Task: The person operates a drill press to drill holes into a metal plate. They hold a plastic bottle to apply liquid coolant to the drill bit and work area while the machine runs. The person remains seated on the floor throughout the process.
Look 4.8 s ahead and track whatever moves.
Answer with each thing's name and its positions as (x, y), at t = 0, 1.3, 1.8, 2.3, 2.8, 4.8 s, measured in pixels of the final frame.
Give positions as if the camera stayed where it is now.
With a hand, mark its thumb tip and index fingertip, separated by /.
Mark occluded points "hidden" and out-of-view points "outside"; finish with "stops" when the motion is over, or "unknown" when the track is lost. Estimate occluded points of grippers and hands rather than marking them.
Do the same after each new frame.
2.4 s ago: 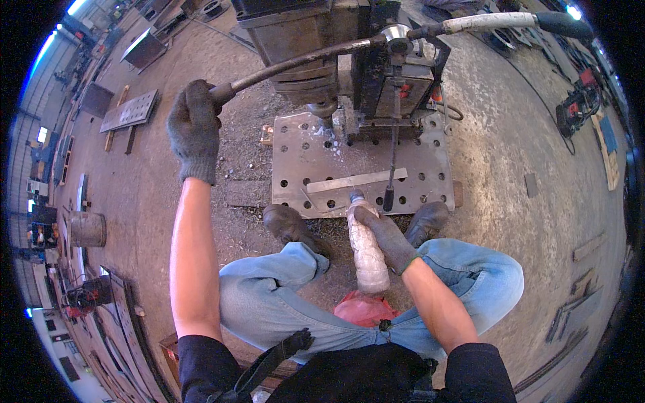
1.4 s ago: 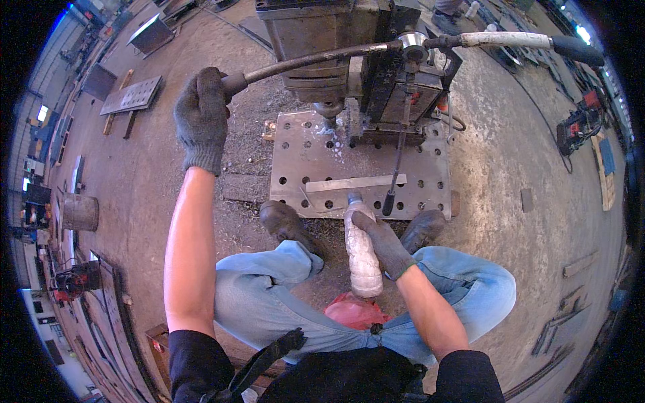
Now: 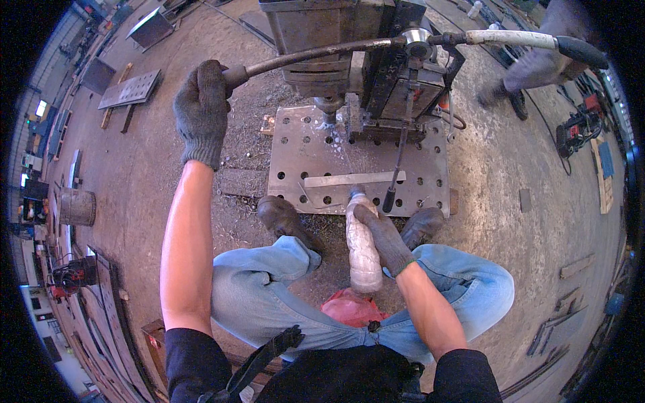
plastic coolant bottle: (363, 243) (345, 231) (361, 217) (354, 217) (357, 216) (448, 195)
left hand: (214, 63)/(222, 72) (206, 76)/(214, 69) (213, 76)/(211, 65) (218, 79)/(213, 68) (220, 79)/(214, 66) (251, 71)/(240, 52)
right hand: (357, 211)/(354, 212) (330, 232)/(341, 211) (346, 209)/(360, 185) (342, 212)/(359, 181) (343, 211)/(363, 178) (442, 190)/(466, 177)

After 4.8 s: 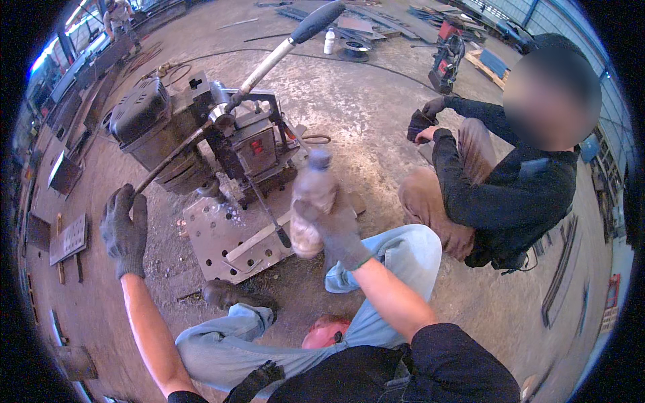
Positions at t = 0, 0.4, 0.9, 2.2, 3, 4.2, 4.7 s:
plastic coolant bottle: (311, 205) (298, 240) (385, 171) hidden hidden hidden hidden
left hand: (137, 198)/(127, 188) (136, 198)/(126, 188) (131, 203)/(121, 191) (126, 207)/(116, 195) (120, 209)/(112, 196) (120, 212)/(112, 201) (119, 213)/(110, 202)
right hand: (296, 205)/(324, 181) (281, 243)/(305, 215) (370, 175)/(398, 145) (354, 255)/(361, 236) (339, 246)/(340, 230) (351, 192)/(356, 197) (349, 192)/(350, 198)

